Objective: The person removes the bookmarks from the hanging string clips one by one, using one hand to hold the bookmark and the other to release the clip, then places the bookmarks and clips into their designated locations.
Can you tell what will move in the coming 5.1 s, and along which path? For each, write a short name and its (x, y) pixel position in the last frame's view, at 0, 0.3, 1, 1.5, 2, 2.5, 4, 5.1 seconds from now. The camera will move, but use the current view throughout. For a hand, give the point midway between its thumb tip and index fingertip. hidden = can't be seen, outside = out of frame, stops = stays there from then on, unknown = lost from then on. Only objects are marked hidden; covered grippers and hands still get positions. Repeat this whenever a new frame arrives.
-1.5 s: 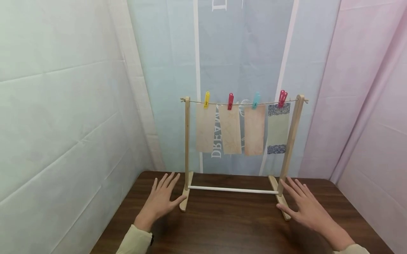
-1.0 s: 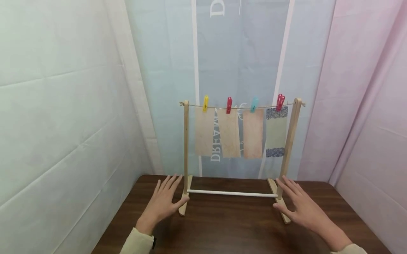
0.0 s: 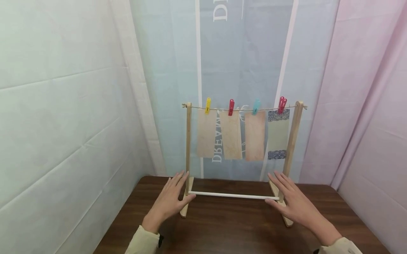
left hand: (194, 185) (196, 183) (197, 179) (197, 176) (197, 171) (197, 166) (199, 159) (200, 157)
right hand: (272, 190) (269, 188) (259, 183) (253, 179) (248, 175) (243, 171) (229, 156) (223, 139)

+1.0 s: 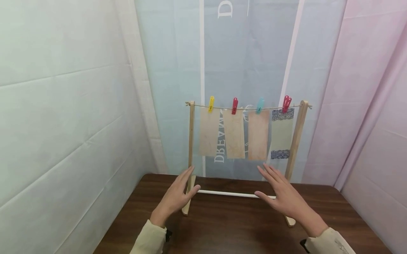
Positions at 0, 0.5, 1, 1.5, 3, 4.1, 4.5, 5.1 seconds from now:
left hand: (199, 178) (200, 175) (200, 170) (200, 165) (202, 158) stops
right hand: (262, 183) (256, 179) (251, 174) (246, 171) (232, 155) (227, 138) (224, 134) (219, 120)

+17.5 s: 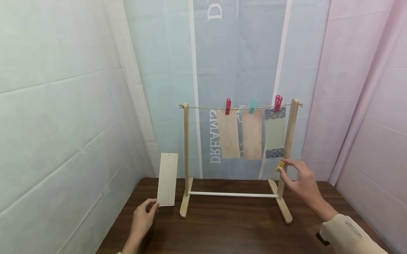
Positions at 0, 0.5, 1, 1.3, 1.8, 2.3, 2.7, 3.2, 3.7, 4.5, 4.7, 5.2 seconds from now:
plain beige paper bookmark: (167, 179) (167, 182) (166, 183) (166, 184) (166, 187) (167, 191) (167, 194) (167, 197) (168, 199) (168, 203) stops
yellow plastic clip: (280, 166) (285, 170) (289, 174) (291, 177) (295, 182) (297, 185) (298, 187) (298, 191) (298, 194) (299, 197) (298, 199) (300, 203)
left hand: (159, 204) (158, 207) (158, 209) (157, 209) (157, 211) (157, 214) (157, 217) (157, 218) (157, 219) (157, 221) stops
right hand: (287, 167) (290, 172) (294, 177) (297, 180) (300, 183) (302, 187) (302, 190) (302, 193) (301, 196) (300, 198) (300, 199) (301, 205)

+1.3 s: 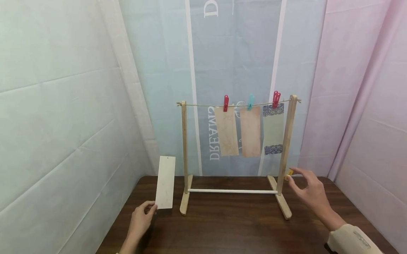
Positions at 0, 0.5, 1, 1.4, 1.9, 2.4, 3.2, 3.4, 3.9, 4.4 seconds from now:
plain beige paper bookmark: (165, 182) (166, 185) (166, 189) (167, 192) (167, 195) (168, 197) (168, 201) stops
yellow plastic clip: (289, 174) (294, 178) (296, 181) (296, 183) (297, 187) (297, 190) (298, 193) (297, 195) (299, 199) (300, 203)
left hand: (157, 207) (157, 209) (157, 212) (157, 214) (157, 216) (157, 217) (157, 218) (157, 219) (156, 221) (156, 223)
right hand: (296, 176) (299, 180) (301, 184) (301, 186) (301, 189) (300, 192) (299, 194) (299, 195) (300, 201) (301, 204)

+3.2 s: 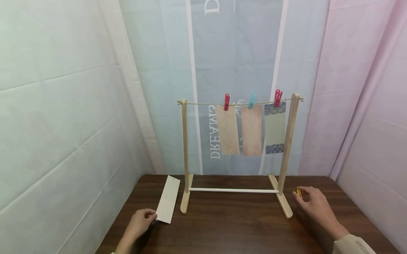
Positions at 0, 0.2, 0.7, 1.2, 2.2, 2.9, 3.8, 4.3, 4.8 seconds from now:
yellow plastic clip: (299, 193) (299, 195) (300, 199) (301, 202) (300, 206) (300, 208) (301, 211) stops
left hand: (157, 217) (157, 218) (157, 220) (156, 223) (156, 224) (155, 223) (163, 207) (169, 202) (174, 198)
right hand: (301, 194) (300, 195) (301, 201) (303, 204) (302, 209) (303, 206) (300, 195) (296, 191) (293, 187)

